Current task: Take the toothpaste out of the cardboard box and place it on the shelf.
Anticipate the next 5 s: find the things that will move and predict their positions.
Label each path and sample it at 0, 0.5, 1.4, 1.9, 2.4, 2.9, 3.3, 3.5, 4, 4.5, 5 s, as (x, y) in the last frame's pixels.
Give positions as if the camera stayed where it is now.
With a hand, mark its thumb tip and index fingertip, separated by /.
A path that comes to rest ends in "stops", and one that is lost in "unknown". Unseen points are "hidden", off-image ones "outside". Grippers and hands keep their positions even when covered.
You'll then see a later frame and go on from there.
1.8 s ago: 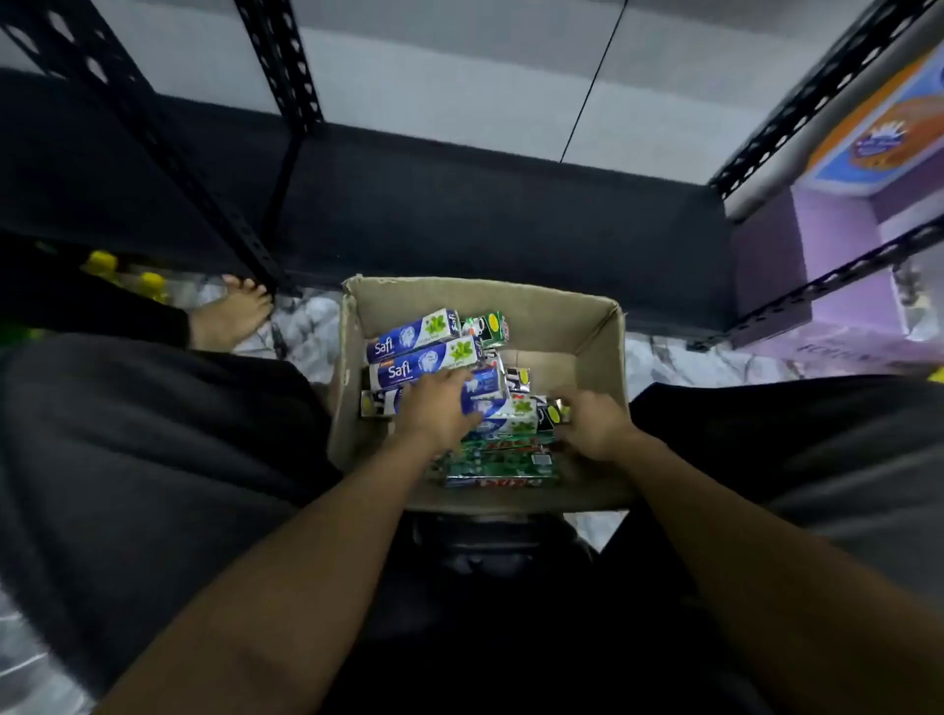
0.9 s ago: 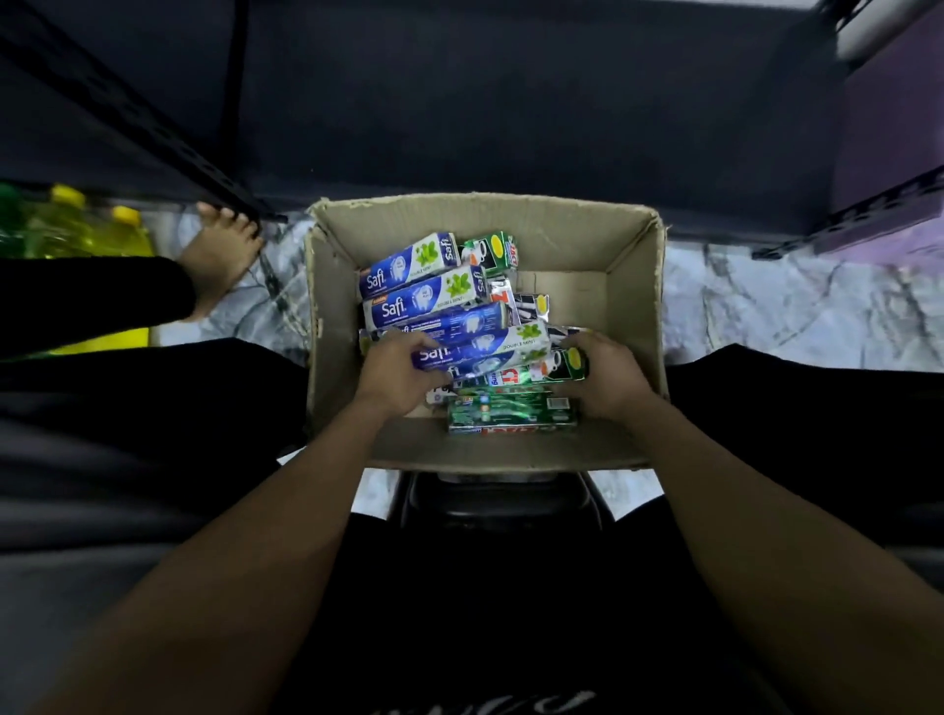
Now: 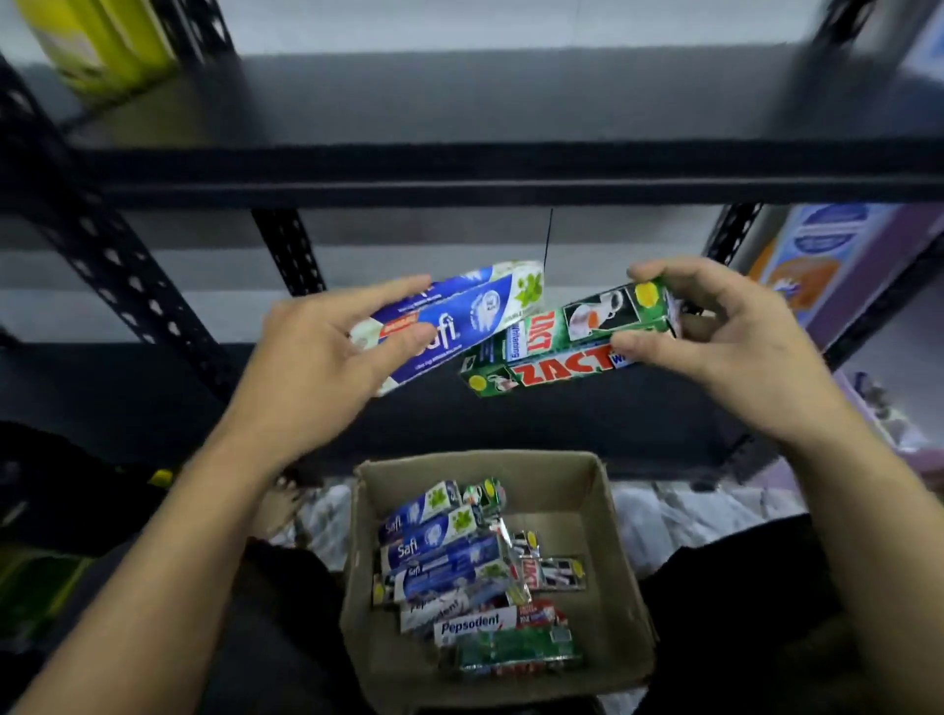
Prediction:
blue Safi toothpaste box: (450, 320) outside (443, 51) (421, 40) stops
green Zact toothpaste box: (568, 339) outside (595, 45) (608, 46) (611, 46) (608, 36) (621, 37) stops
blue Safi toothpaste box: (447, 568) (447, 568) (447, 568) (447, 568) (447, 568) (447, 568) (447, 568) (447, 568) (447, 568) (447, 568) (462, 550)
left hand: (433, 329)/(431, 276) outside (400, 77)/(397, 22) (391, 60)/(370, 6) (361, 51)/(366, 15) (384, 59)/(377, 18) (448, 87)/(424, 33) (467, 189)/(438, 147) (452, 479)/(439, 450) (458, 542)/(450, 511) (467, 540)/(454, 504)
right hand: (626, 346)/(634, 283) outside (629, 46)/(661, 38) (656, 45)/(675, 26) (676, 49)/(672, 16) (645, 47)/(656, 10) (550, 75)/(550, 30) (506, 190)/(503, 144) (495, 467)/(484, 435) (495, 567)/(492, 528) (485, 571)/(490, 535)

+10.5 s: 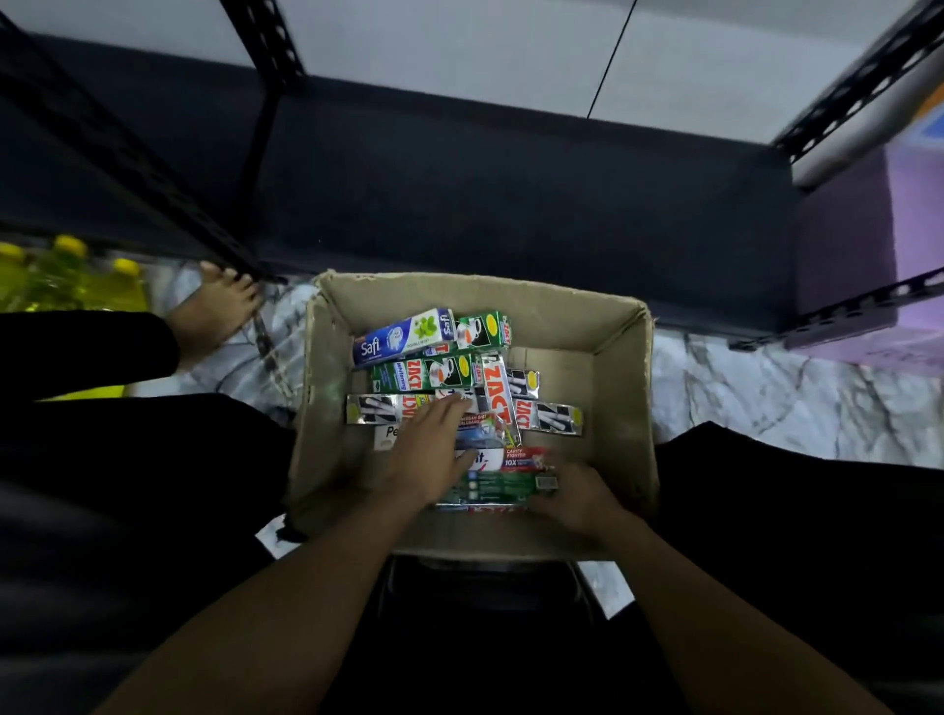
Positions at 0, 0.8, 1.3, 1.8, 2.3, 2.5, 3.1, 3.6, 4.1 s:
white and blue Pepsodent toothpaste box: (465, 433) (457, 436) (417, 420) hidden hidden hidden hidden hidden hidden
green Zact toothpaste box: (497, 488) (493, 492) (541, 459) hidden hidden hidden hidden hidden hidden
left hand: (477, 450)/(470, 400) (468, 450)/(464, 414) (430, 412)/(422, 384) unknown
right hand: (518, 505)/(526, 472) (524, 510)/(523, 484) (542, 431)/(534, 412) outside unknown

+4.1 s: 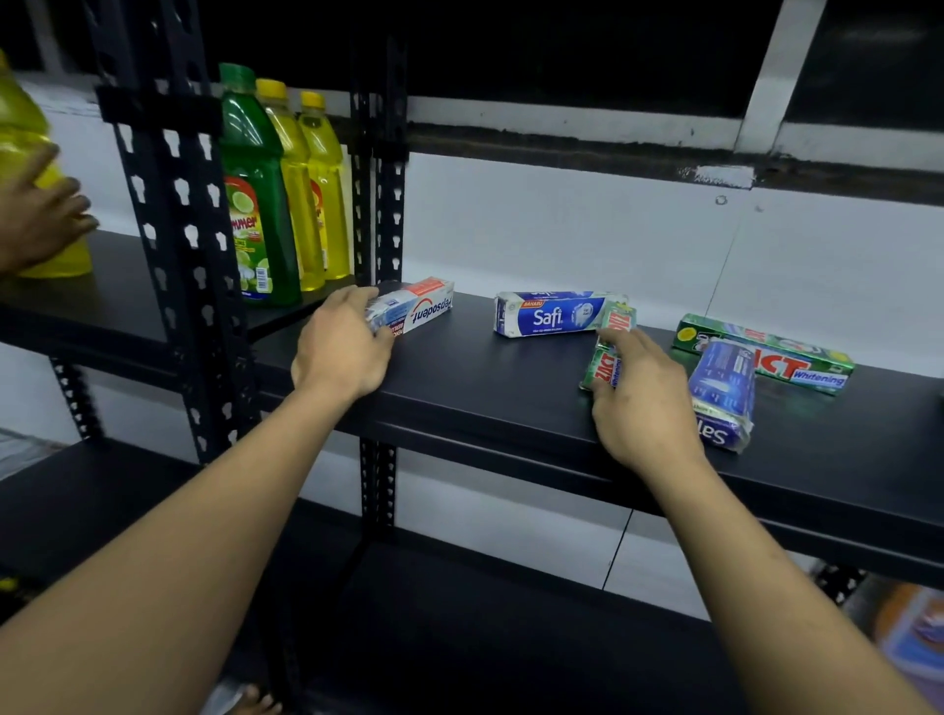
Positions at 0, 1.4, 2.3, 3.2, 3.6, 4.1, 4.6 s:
white and red Pepsodent toothpaste box: outside outside outside outside outside outside (915, 472)
left hand: (383, 323)/(370, 289) outside outside outside outside outside outside
right hand: (606, 382)/(604, 328) outside outside outside outside outside outside

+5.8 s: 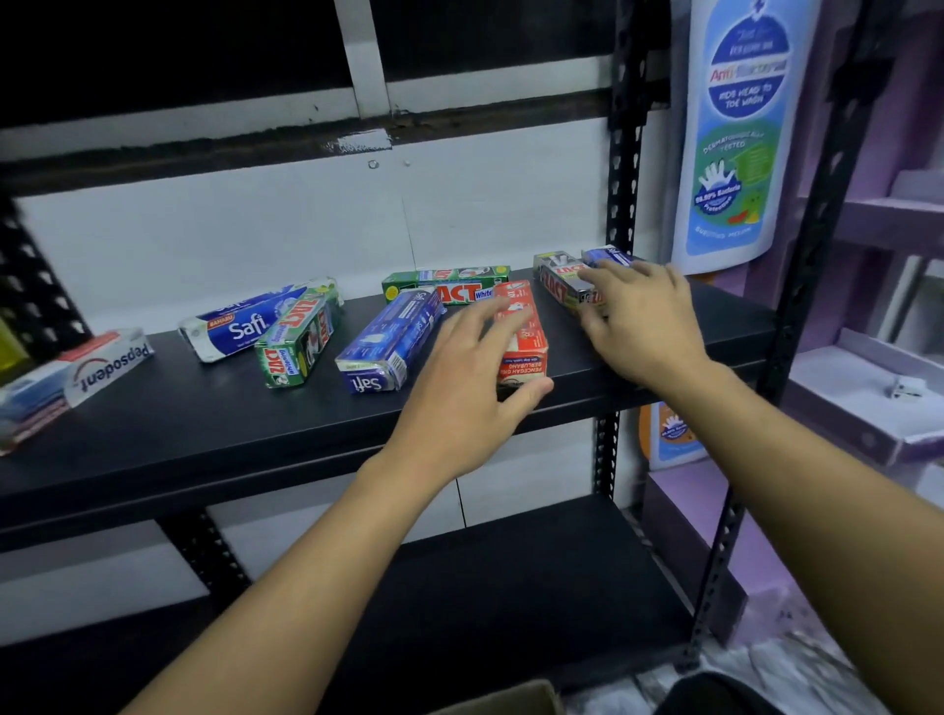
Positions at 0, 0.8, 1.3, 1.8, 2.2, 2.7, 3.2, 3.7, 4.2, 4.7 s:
white and red Pepsodent toothpaste box: outside outside outside outside outside outside outside (62, 640) outside (142, 399)
silver and black Zact Smokers toothpaste box: outside outside outside outside outside outside outside (302, 573) (273, 299) (335, 300)
left hand: (547, 379)/(525, 309) (413, 714)/(407, 644) outside outside outside outside outside outside outside (107, 427)/(61, 412)
right hand: (587, 308)/(585, 277) outside/(446, 654) outside outside outside outside outside (260, 577)/(254, 526) (229, 254)/(223, 205) (311, 287)/(313, 254)

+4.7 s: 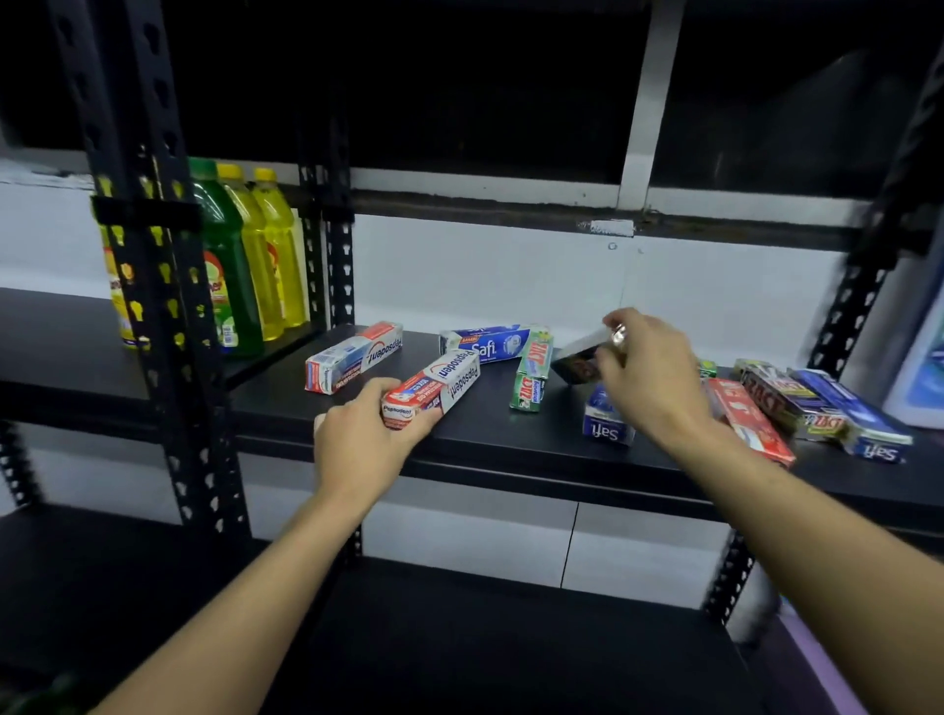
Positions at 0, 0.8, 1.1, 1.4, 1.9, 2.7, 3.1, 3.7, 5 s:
white and red Pepsodent toothpaste box: (432, 386) (448, 387) (446, 411) stops
silver and black Zact Smokers toothpaste box: (587, 355) (569, 381) (574, 397) stops
green Zact toothpaste box: outside outside outside outside outside outside outside outside (656, 362)
silver and black Zact Smokers toothpaste box: outside outside outside outside outside outside outside outside (872, 424)
left hand: (438, 404)/(400, 381) (455, 412)/(412, 371) (491, 520)/(477, 476) (488, 699)/(476, 656) outside outside outside outside (712, 359)/(683, 307)
right hand: (606, 347)/(608, 322) (564, 414)/(563, 389) (537, 518)/(534, 484) (518, 712)/(510, 652) outside outside outside outside outside

